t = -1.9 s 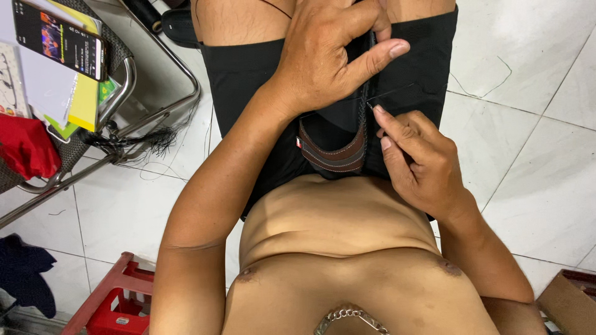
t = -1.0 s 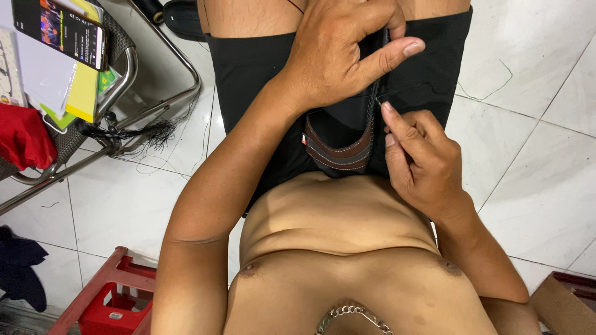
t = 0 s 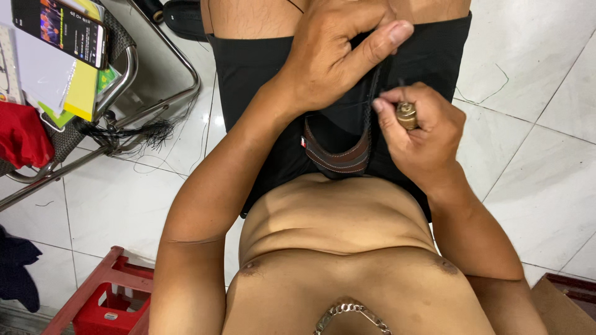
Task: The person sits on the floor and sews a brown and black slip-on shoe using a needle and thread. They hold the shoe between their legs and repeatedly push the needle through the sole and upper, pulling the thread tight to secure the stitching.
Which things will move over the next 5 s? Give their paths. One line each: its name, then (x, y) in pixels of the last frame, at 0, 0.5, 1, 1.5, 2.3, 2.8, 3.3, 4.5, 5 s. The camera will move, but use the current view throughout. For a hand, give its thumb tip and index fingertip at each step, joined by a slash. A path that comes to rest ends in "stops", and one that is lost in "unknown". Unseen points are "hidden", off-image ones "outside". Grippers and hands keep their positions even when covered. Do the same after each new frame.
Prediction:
black sandal with brown strap: (345, 112) (340, 113) (332, 113) (331, 114) (341, 111) (361, 87) (347, 88) stops
brass-collared stitching awl: (406, 114) (394, 148) (373, 141) (366, 134) (423, 156) (427, 121) (432, 81) hidden (483, 91)
black sewing thread: (365, 102) (331, 122) (331, 122) (331, 122) (335, 113) hidden hidden (416, 193) (172, 157)
left hand: (404, 30)/(387, 63) (353, 53)/(359, 81) (342, 55)/(352, 80) (341, 56)/(352, 81) (370, 42)/(359, 63) (377, 100)/(362, 63) (300, 150)/(299, 167) (346, 201)/(339, 204) outside
right hand: (384, 100)/(392, 102) (373, 128)/(377, 124) (378, 151)/(374, 120) (374, 145)/(368, 118) (423, 158)/(443, 118) unknown

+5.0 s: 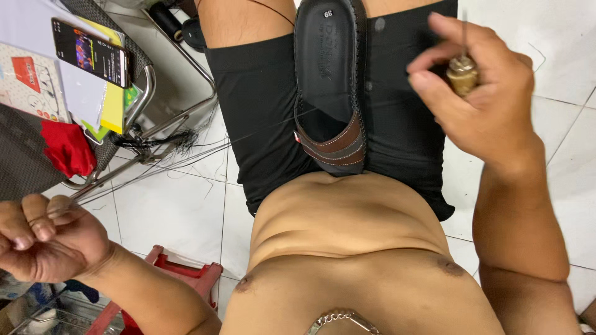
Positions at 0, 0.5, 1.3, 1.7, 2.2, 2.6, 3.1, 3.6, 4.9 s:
black sandal with brown strap: (330, 86) (329, 84) (374, 66) (339, 86) (324, 87) (320, 85) (330, 104) (347, 110) (317, 49)
brass-collared stitching awl: (462, 74) outside outside (367, 4) (400, 107) (380, 103) hidden hidden (401, 101)
black sewing thread: (177, 163) (174, 191) (367, 117) (294, 118) (314, 107) stops
left hand: outside/(25, 255) (47, 252)/(48, 248) (353, 128)/(331, 133) (247, 130)/(245, 127) (342, 89)/outside (322, 68)/outside outside/(364, 54) (385, 5)/(378, 47) (306, 76)/(312, 89)
right hand: (422, 72)/(438, 23) (334, 12)/(392, 6) outside (343, 16)/(398, 15) (420, 117)/(394, 91) (406, 112)/(381, 99) (454, 111)/(413, 99) (456, 115)/(406, 101) (398, 110)/(381, 104)

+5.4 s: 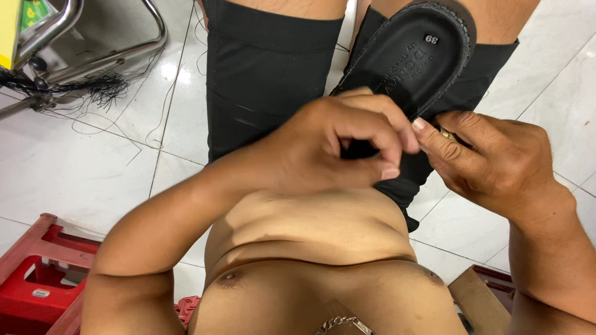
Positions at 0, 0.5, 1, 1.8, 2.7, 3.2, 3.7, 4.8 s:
black sandal with brown strap: (400, 82) (400, 82) (400, 82) (387, 89) (386, 87) (393, 89) (387, 81) (383, 88)
brass-collared stitching awl: (446, 135) (448, 136) (447, 156) (477, 171) (500, 155) (513, 147) (453, 147) (416, 117)
black sewing thread: (244, 116) (390, 124) (388, 118) (414, 133) (446, 134) (386, 114) (391, 121) (349, 114)
left hand: (401, 175)/(390, 177) (385, 140)/(378, 122) (407, 146)/(398, 115) (340, 112)/(336, 145) (363, 121)/(342, 132) (348, 129)/(374, 107) (395, 141)/(361, 112) (118, 95)/(82, 76)
right hand: (433, 135)/(420, 128) (442, 142)/(421, 127) (474, 150)/(452, 121) (420, 162)/(444, 149) unknown

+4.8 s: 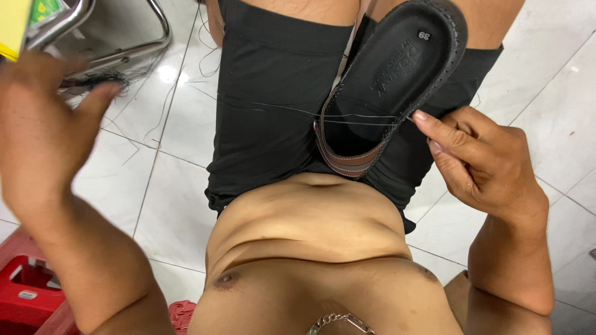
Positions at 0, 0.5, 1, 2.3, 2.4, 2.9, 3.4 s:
black sandal with brown strap: (384, 91) (379, 100) (397, 129) (391, 157) (382, 147) (401, 81) (401, 81)
black sewing thread: (349, 117) (340, 116) (340, 116) (340, 116) (340, 116) (266, 106) (408, 115)
left hand: (124, 91)/(89, 70) (399, 83)/(437, 40) (478, 70)/(467, 69) (477, 35)/(486, 42) (447, 21)/(453, 37) (397, 137)/(383, 143) (399, 135)/(394, 115)
right hand: (440, 139)/(423, 121) (455, 140)/(426, 114) (456, 150)/(430, 126) (454, 135)/(442, 130) (451, 135)/(439, 127) (442, 136)/(428, 116) (450, 138)/(425, 117)

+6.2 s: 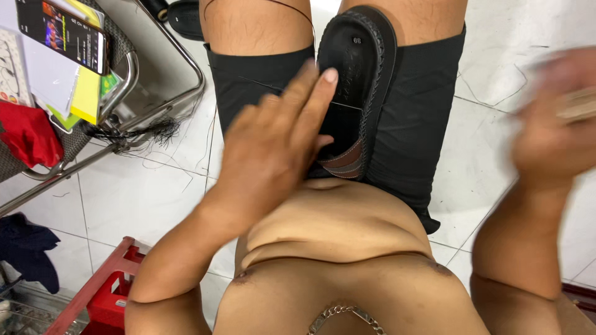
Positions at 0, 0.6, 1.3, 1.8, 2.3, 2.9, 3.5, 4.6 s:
black sandal with brown strap: (349, 93) (360, 89) (354, 106) (349, 105) (350, 108) (332, 123) (315, 141) (353, 101)
brass-collared stitching awl: hidden (423, 129) (438, 160) (440, 147) (441, 145) (446, 145) (443, 135) (503, 91)
black sewing thread: (345, 106) (377, 117) (408, 140) (379, 99) (384, 104) (410, 127) hidden (275, 99)
left hand: (321, 139)/(318, 108) (374, 124)/(322, 106) (404, 57)/(393, 35) (383, 23)/(373, 0) (387, 33)/(384, 26) (359, 46)/(357, 33) (174, 111)/(188, 78) (197, 77)/(233, 46)

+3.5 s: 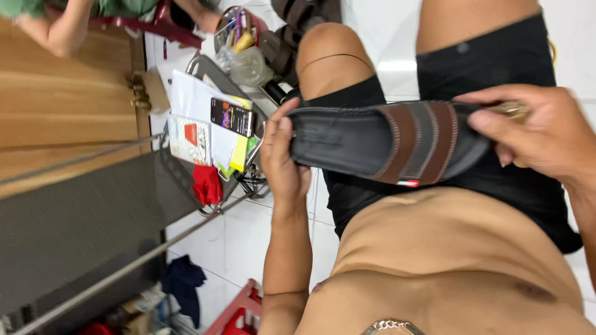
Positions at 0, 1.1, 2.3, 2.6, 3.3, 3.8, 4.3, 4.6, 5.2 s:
black sandal with brown strap: (386, 142) (407, 105) (406, 107) (408, 106) stops
brass-collared stitching awl: (509, 113) (560, 58) (564, 62) stops
left hand: (287, 123)/(294, 106) (299, 104)/(319, 85) (300, 111)/(319, 89) stops
right hand: (474, 119)/(461, 106) (517, 57)/(520, 49) stops

